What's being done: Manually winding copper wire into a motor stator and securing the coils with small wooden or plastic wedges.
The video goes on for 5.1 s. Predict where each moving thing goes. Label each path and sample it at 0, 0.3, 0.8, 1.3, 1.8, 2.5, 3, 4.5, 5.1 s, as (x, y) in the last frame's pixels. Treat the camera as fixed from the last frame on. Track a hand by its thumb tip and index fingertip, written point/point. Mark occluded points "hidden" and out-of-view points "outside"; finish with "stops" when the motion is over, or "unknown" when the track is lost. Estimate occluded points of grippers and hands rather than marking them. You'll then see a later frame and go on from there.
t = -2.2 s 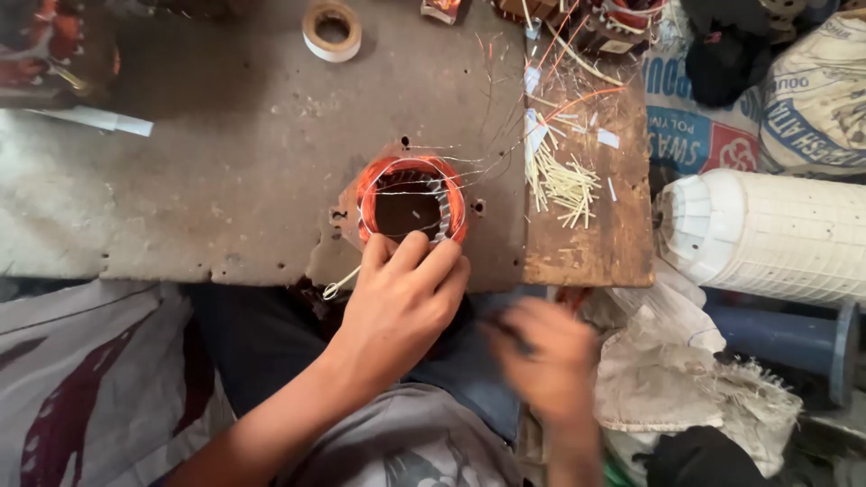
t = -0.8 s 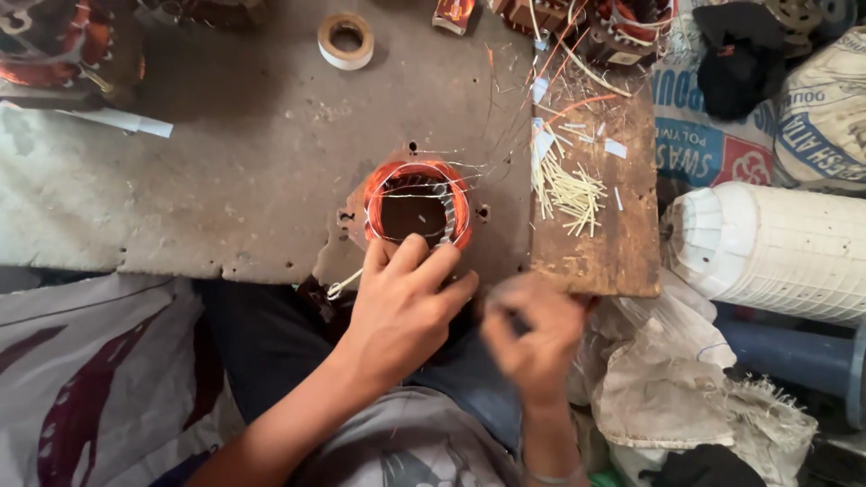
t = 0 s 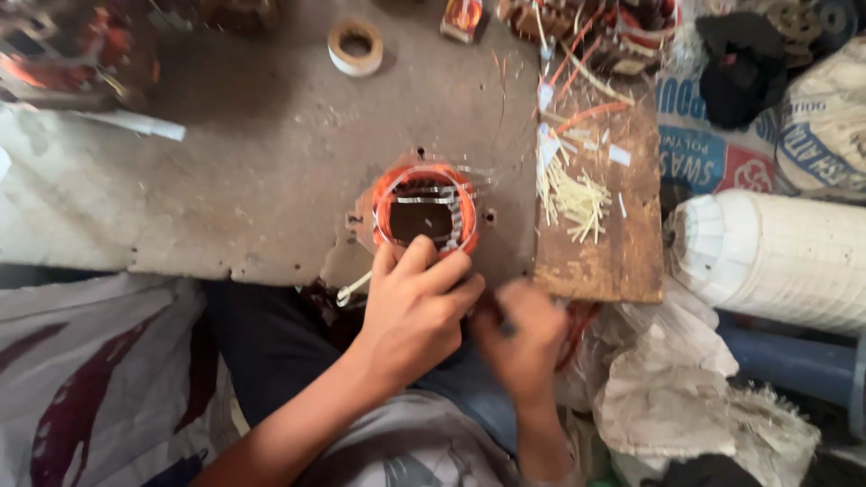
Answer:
left hand: (462, 304)/(477, 284) (460, 303)/(473, 281) (457, 307)/(474, 283) (462, 306)/(474, 285) (455, 303)/(474, 281) (396, 319)/(396, 304) (396, 340)/(373, 290) (430, 280)/(429, 259) (398, 283)/(433, 262)
right hand: (486, 306)/(497, 298) (480, 310)/(490, 306) (485, 307)/(493, 307) (485, 307)/(490, 306) (476, 344)/(479, 330) (477, 287)/(474, 296) (527, 235)/(512, 204) (468, 271)/(466, 269) (458, 272)/(470, 256)

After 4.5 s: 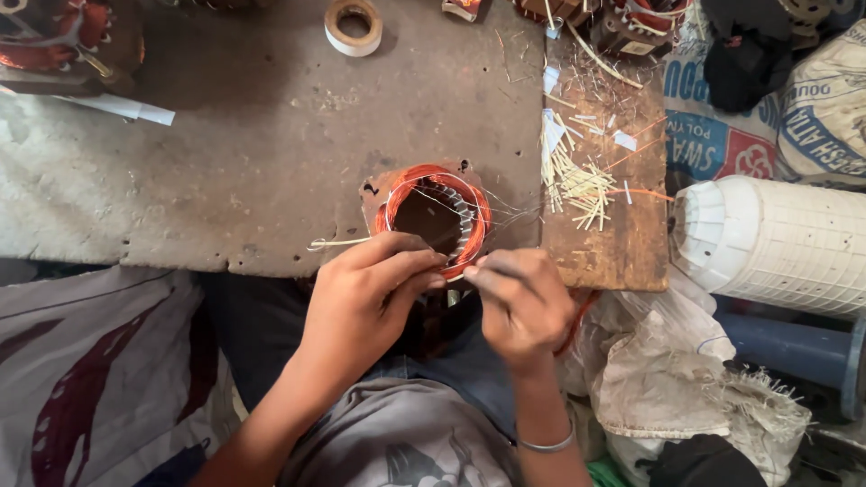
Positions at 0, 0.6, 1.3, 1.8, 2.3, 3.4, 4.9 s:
cream insulation sleeve: hidden hidden hidden (629, 356) (647, 452) (550, 392) (438, 298)
left hand: (437, 278)/(436, 257) (403, 281)/(439, 260) (426, 368)/(445, 338) (516, 379)/(523, 363) (550, 451)/(577, 413) (496, 396)/(528, 343) (460, 329)/(458, 315)
right hand: (474, 269)/(474, 268) (464, 269)/(476, 253) (606, 228)/(614, 231) (611, 365)/(620, 349) (637, 470)/(629, 438) (529, 394)/(529, 380) (528, 233)/(528, 239)

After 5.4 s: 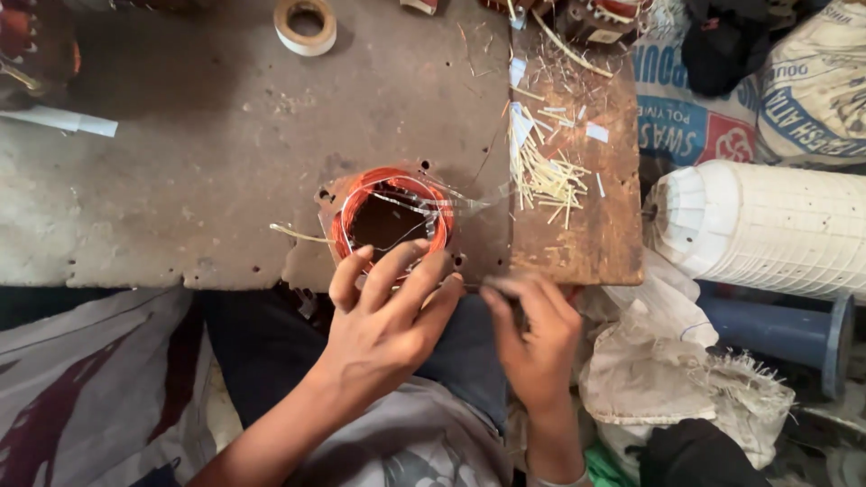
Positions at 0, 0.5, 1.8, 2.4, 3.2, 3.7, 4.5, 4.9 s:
left hand: (440, 306)/(452, 277) (442, 284)/(455, 272) (437, 292)/(457, 265) (443, 289)/(451, 255) (438, 293)/(452, 259) (435, 292)/(451, 259) (439, 283)/(442, 264) (445, 284)/(454, 260)
right hand: (489, 292)/(499, 273) (503, 317)/(509, 316) (470, 301)/(480, 292) (488, 277)/(489, 275) (583, 300)/(597, 291) (476, 294)/(488, 282) (646, 296)/(659, 299) (497, 289)/(505, 269)

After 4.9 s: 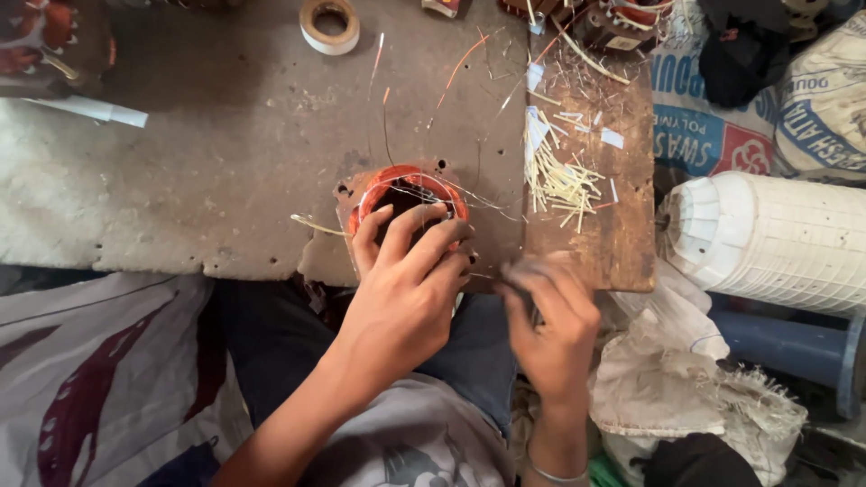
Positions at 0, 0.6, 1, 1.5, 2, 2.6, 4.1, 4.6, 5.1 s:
left hand: (458, 282)/(467, 258) (467, 285)/(473, 269) (457, 279)/(460, 269) (407, 299)/(401, 294) (376, 289)/(365, 281) (352, 279)/(343, 271) (463, 294)/(473, 279) (461, 303)/(453, 286) (269, 241)/(251, 233)
right hand: (509, 289)/(518, 270) (507, 266)/(512, 258) (490, 312)/(492, 299) (472, 285)/(483, 278) (485, 296)/(491, 282) (478, 285)/(488, 277) (504, 281)/(508, 280) (477, 370)/(483, 362) (568, 264)/(572, 253)

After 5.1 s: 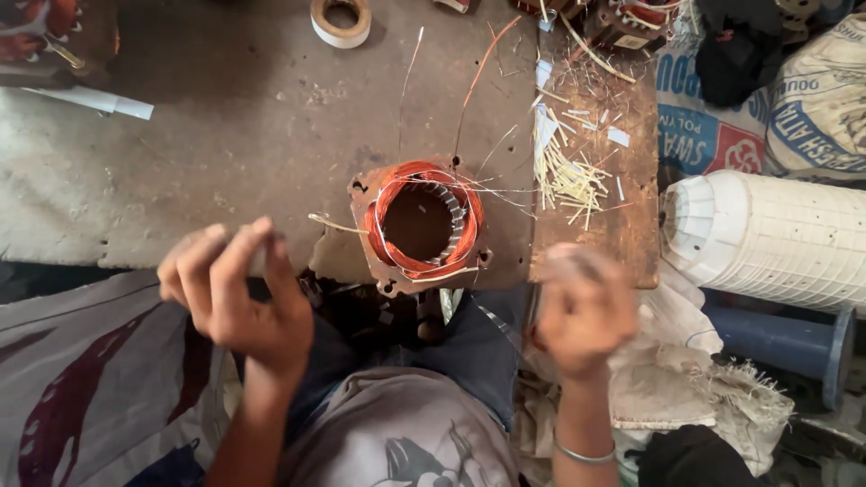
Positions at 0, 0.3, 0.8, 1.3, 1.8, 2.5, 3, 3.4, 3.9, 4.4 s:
left hand: (276, 234)/(258, 226) (285, 204)/(274, 191) (282, 202)/(281, 195) (280, 206)/(282, 200) (285, 203)/(288, 202) (280, 209)/(289, 202) stops
right hand: (578, 260)/(584, 250) (488, 275)/(490, 262) (488, 279)/(494, 283) (488, 279)/(507, 270) (489, 282)/(505, 271) (495, 282)/(507, 274) (483, 303)/(503, 292) (507, 289)/(493, 293) (493, 280)/(503, 283) (488, 286)/(500, 279)

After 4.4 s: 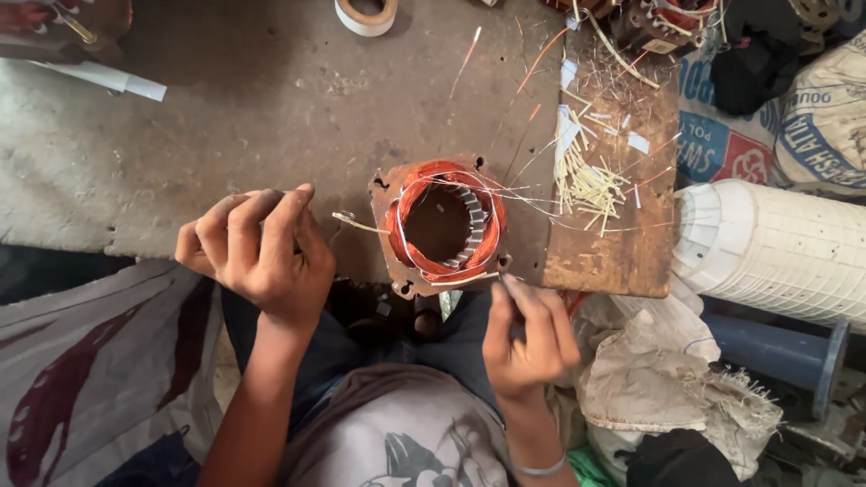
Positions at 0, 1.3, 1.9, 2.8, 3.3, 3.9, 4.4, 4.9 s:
left hand: (297, 196)/(307, 192) (298, 197)/(305, 193) (298, 197)/(309, 193) (299, 198)/(312, 195) (331, 228)/(314, 217) (496, 297)/(505, 270) stops
right hand: (504, 286)/(517, 280) (501, 282)/(510, 280) (509, 287)/(518, 285) (520, 301)/(512, 287) (521, 311)/(510, 307) (516, 289)/(525, 289) (520, 288)/(531, 288) (506, 309)/(522, 294)

